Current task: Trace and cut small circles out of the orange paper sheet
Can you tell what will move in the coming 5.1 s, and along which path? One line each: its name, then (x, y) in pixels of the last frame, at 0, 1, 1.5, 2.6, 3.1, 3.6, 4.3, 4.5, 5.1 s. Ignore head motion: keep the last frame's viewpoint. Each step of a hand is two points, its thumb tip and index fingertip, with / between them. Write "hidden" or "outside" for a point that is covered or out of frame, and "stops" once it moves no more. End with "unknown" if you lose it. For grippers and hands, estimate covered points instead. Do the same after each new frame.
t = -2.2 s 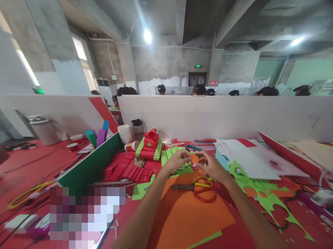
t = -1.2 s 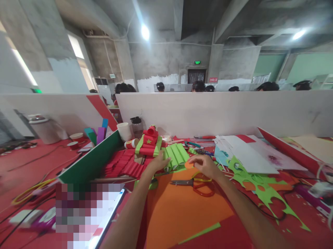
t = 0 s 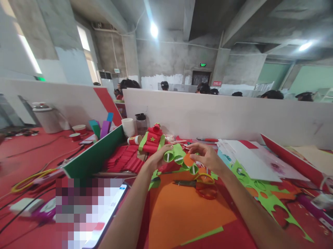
small orange paper circle: (188, 160) (172, 158) (172, 157) (172, 157) (183, 149) (193, 170) (183, 162) (174, 174) (171, 177)
right hand: (190, 156)/(187, 149) (172, 155)/(170, 148) (172, 155)/(170, 148) (172, 155)/(171, 149) (185, 146)/(183, 147) (192, 169)/(189, 167) (182, 158)/(184, 158) (185, 175)/(184, 168) (195, 185)/(194, 182)

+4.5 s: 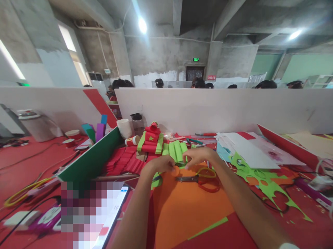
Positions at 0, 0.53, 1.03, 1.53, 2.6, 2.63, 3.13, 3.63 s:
small orange paper circle: (175, 171) (172, 174) (174, 176) (172, 175) (185, 171) (184, 170) (176, 174) (184, 172)
yellow-handled scissors: (196, 179) (196, 175) (219, 175) hidden (238, 172) stops
large orange paper sheet: (191, 203) (191, 203) (193, 201) (193, 202) (200, 203) (201, 202) (203, 197) (203, 202)
left hand: (174, 172)/(172, 172) (169, 180)/(172, 174) (171, 176)/(173, 176) (169, 181)/(172, 175) (182, 176)/(184, 170) (182, 176)/(184, 169) (179, 174)/(181, 169) (181, 176)/(182, 173)
right hand: (187, 171)/(186, 164) (197, 180)/(196, 177) (217, 178)/(213, 174) unknown

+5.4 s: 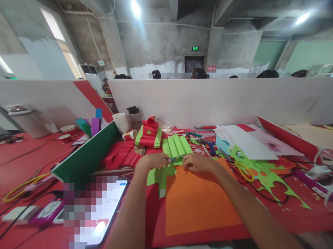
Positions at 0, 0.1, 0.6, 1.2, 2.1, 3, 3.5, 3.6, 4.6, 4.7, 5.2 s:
small orange paper circle: (181, 170) (182, 170) (178, 151) stops
row of green paper tubes: (176, 147) (176, 147) (176, 147) (176, 147) (176, 147) (175, 140) (174, 134) stops
large orange paper sheet: (201, 196) (201, 196) (201, 196) (201, 196) (201, 196) (201, 196) (201, 196) (201, 196) (195, 181) (199, 182) (203, 182)
blue-grey pen: hidden (175, 159) (186, 145) (192, 143) (181, 146) (187, 139) (194, 135) (189, 141) (190, 151) (193, 150) (195, 150)
right hand: (188, 168)/(185, 173) (189, 165)/(184, 170) (186, 148)/(185, 148) (196, 137)/(198, 141) (185, 146)/(187, 148) (186, 139)/(185, 139) (191, 135)/(188, 138) (187, 142)/(186, 147) (195, 151)/(191, 151) (197, 151)/(193, 151) (203, 148)/(194, 151)

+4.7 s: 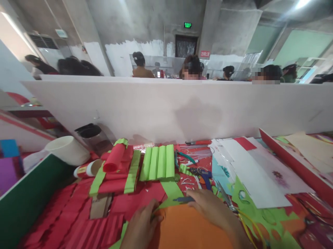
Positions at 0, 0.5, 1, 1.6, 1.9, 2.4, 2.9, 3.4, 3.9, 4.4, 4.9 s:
large orange paper sheet: (191, 232) (197, 241) (198, 248) (196, 246) stops
blue-grey pen: (184, 200) (187, 199) (189, 203) (183, 188) (171, 192) (171, 194) (171, 210) (169, 194) (173, 189) (174, 205) (179, 204)
left hand: (155, 217)/(158, 212) (161, 241)/(164, 222) (166, 247)/(169, 218) (169, 246)/(175, 220) (171, 248)/(174, 218) (169, 244)/(174, 218) (169, 241)/(175, 222) (170, 242)/(175, 220) stops
right hand: (190, 205)/(184, 199) (199, 196)/(186, 199) (195, 199)/(189, 206) (179, 195)/(174, 185) (168, 196)/(165, 191) (172, 199)/(169, 200) (176, 219)/(173, 215) (167, 200)/(163, 199) (170, 196)/(169, 182) (173, 198)/(165, 199) (176, 210)/(175, 210)

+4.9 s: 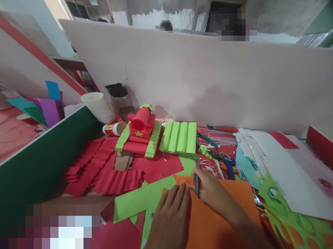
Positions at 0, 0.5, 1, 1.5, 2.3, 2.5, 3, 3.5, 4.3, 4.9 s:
blue-grey pen: (197, 180) (201, 195) (205, 188) (205, 176) (201, 177) (202, 177) (203, 177) (203, 176) (202, 178) (202, 181)
left hand: (182, 211)/(190, 191) (183, 212)/(190, 191) (183, 211)/(191, 191) (184, 207)/(191, 191) (185, 207)/(191, 191) (184, 207)/(191, 192) (182, 207)/(190, 191) (177, 208)/(189, 190) (174, 190)/(189, 193) (172, 191)/(189, 193)
right hand: (193, 184)/(193, 184) (196, 194)/(187, 185) (195, 181)/(190, 179) (193, 172)/(190, 174) (191, 178)/(193, 182) (192, 179)/(194, 183) (193, 180)/(195, 184) (194, 181)/(196, 185) (194, 184)/(196, 188) (195, 183)/(197, 188)

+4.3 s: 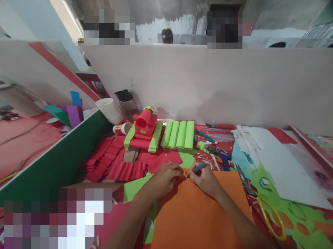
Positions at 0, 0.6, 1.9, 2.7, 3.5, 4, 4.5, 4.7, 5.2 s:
blue-grey pen: (197, 169) (197, 171) (194, 175) (192, 177) (202, 165) (189, 168) (185, 170) stops
left hand: (172, 179)/(186, 181) (171, 179)/(186, 181) (171, 179)/(184, 181) (171, 180)/(183, 181) (182, 188)/(184, 184) (200, 197)/(193, 184) stops
right hand: (190, 174)/(191, 177) (191, 172)/(193, 177) (187, 177)/(188, 181) (185, 180)/(182, 180) (193, 165)/(195, 168) (186, 167)/(187, 169) (183, 169)/(182, 172) stops

